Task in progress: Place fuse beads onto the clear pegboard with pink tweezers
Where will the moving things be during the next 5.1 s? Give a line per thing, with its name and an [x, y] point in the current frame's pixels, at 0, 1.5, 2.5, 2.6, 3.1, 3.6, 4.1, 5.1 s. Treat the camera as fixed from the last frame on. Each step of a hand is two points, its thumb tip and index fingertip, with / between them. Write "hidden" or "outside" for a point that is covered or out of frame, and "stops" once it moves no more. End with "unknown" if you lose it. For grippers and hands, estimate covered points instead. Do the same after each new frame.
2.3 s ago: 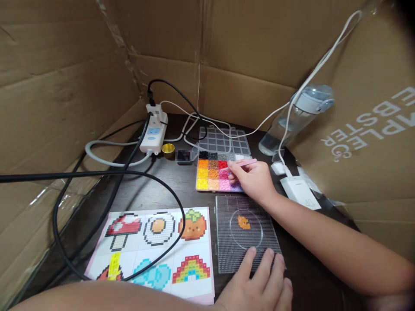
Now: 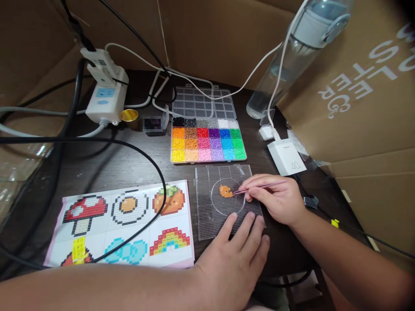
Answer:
pink tweezers: [259, 187] [209, 129] [220, 131] [243, 135] [261, 189] [258, 187] [257, 187] [257, 192]
left hand: [260, 272]/[268, 238] [260, 258]/[267, 237] [262, 262]/[266, 238] [263, 266]/[267, 239] [262, 274]/[267, 238] [263, 274]/[268, 239] [261, 274]/[268, 239] [245, 208]/[243, 164]
right hand: [247, 187]/[245, 197] [195, 129]/[197, 138] [213, 125]/[210, 135] [228, 136]/[222, 144] [248, 189]/[242, 196] [246, 187]/[241, 192] [245, 188]/[241, 192] [247, 190]/[241, 194]

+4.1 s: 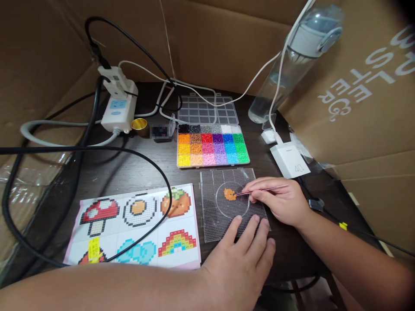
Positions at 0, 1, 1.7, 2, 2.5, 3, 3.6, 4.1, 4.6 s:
pink tweezers: [261, 190] [261, 195] [252, 146] [227, 136] [218, 135] [226, 138] [218, 140] [219, 139] [265, 181]
pixel-art pattern sheet: [136, 228] [136, 228] [113, 227] [120, 227] [124, 223] [131, 218] stops
left hand: [268, 278]/[274, 242] [249, 209]/[247, 168] [182, 218]/[168, 168] [187, 229]/[180, 174] [191, 223]/[182, 175] [200, 189]/[195, 163] [200, 186]/[184, 151] [200, 185]/[184, 151] [197, 187]/[183, 149]
right hand: [250, 191]/[245, 194] [251, 192]/[246, 196] [234, 143]/[229, 151] [211, 135]/[210, 142] [204, 133]/[204, 142] [213, 129]/[213, 141] [205, 134]/[207, 144] [206, 133]/[207, 144] [249, 184]/[243, 182]

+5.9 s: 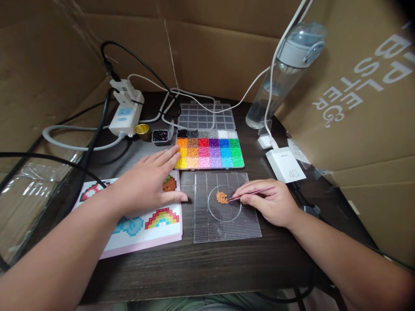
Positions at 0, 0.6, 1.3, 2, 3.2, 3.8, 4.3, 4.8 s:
pink tweezers: [252, 194] [251, 194] [244, 158] [233, 141] [250, 190] [250, 191] [247, 153] [212, 139]
right hand: [239, 197]/[234, 199] [238, 198]/[234, 200] [228, 159]/[224, 165] [219, 140]/[219, 147] [238, 193]/[236, 196] [238, 193]/[235, 197] [232, 153]/[228, 159] [198, 141]/[199, 148]

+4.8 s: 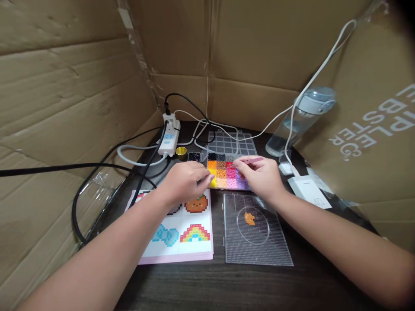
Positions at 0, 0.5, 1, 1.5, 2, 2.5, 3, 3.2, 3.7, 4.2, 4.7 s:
pink tweezers: [247, 162] [284, 208] [280, 208] [282, 206] [258, 164] [274, 179] [277, 203] [275, 203] [281, 207] stops
left hand: [212, 176]/[207, 182] [216, 176]/[213, 178] [216, 177]/[213, 181] [215, 176]/[212, 180] [212, 174]/[210, 178] [210, 175]/[208, 179] [220, 180]/[218, 178] [218, 178]/[218, 175] [217, 179]/[217, 177] [216, 180]/[216, 178] [217, 180]/[217, 180]
right hand: [235, 162]/[234, 168] [273, 210]/[268, 211] [269, 209]/[265, 212] [271, 205]/[266, 209] [244, 163]/[241, 169] [259, 182]/[255, 189] [265, 200]/[259, 201] [265, 202]/[259, 202] [271, 210]/[267, 212] stops

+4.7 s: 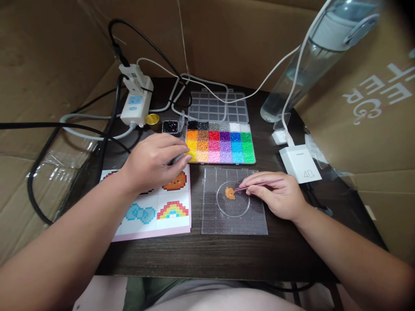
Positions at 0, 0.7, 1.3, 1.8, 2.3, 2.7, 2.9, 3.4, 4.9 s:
pink tweezers: [258, 185] [265, 171] [221, 130] [263, 184] [258, 186] [256, 186] [255, 186] [265, 152] [258, 191]
left hand: [188, 158]/[190, 156] [183, 154]/[186, 152] [168, 147]/[175, 148] [175, 149]/[180, 149] [181, 151]/[184, 151] [182, 152]/[184, 153] [182, 152]/[184, 153] [175, 151]/[179, 150] [178, 150]/[183, 150]
right hand: [246, 186]/[241, 189] [257, 170]/[252, 179] [208, 130]/[207, 138] [249, 181]/[243, 183] [246, 186]/[239, 190] [246, 186]/[239, 190] [245, 186]/[238, 190] [249, 152]/[241, 155] [247, 193]/[241, 196]

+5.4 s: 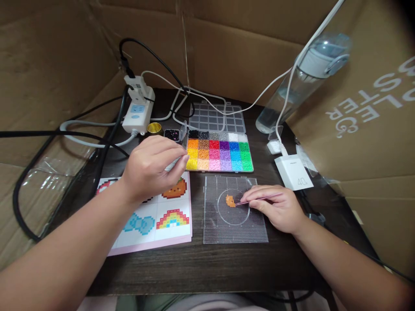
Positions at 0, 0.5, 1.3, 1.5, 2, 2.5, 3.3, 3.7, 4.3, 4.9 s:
pink tweezers: [261, 199] [267, 169] [255, 172] [261, 200] [259, 200] [259, 200] [222, 142] [254, 157] [260, 178] [223, 151]
right hand: [248, 200]/[243, 203] [257, 167]/[250, 172] [244, 174]/[238, 176] [252, 200]/[245, 201] [250, 202]/[244, 203] [249, 200]/[243, 202] [209, 144]/[207, 148] [245, 157]/[240, 161] [254, 175]/[246, 178] [215, 145]/[214, 153]

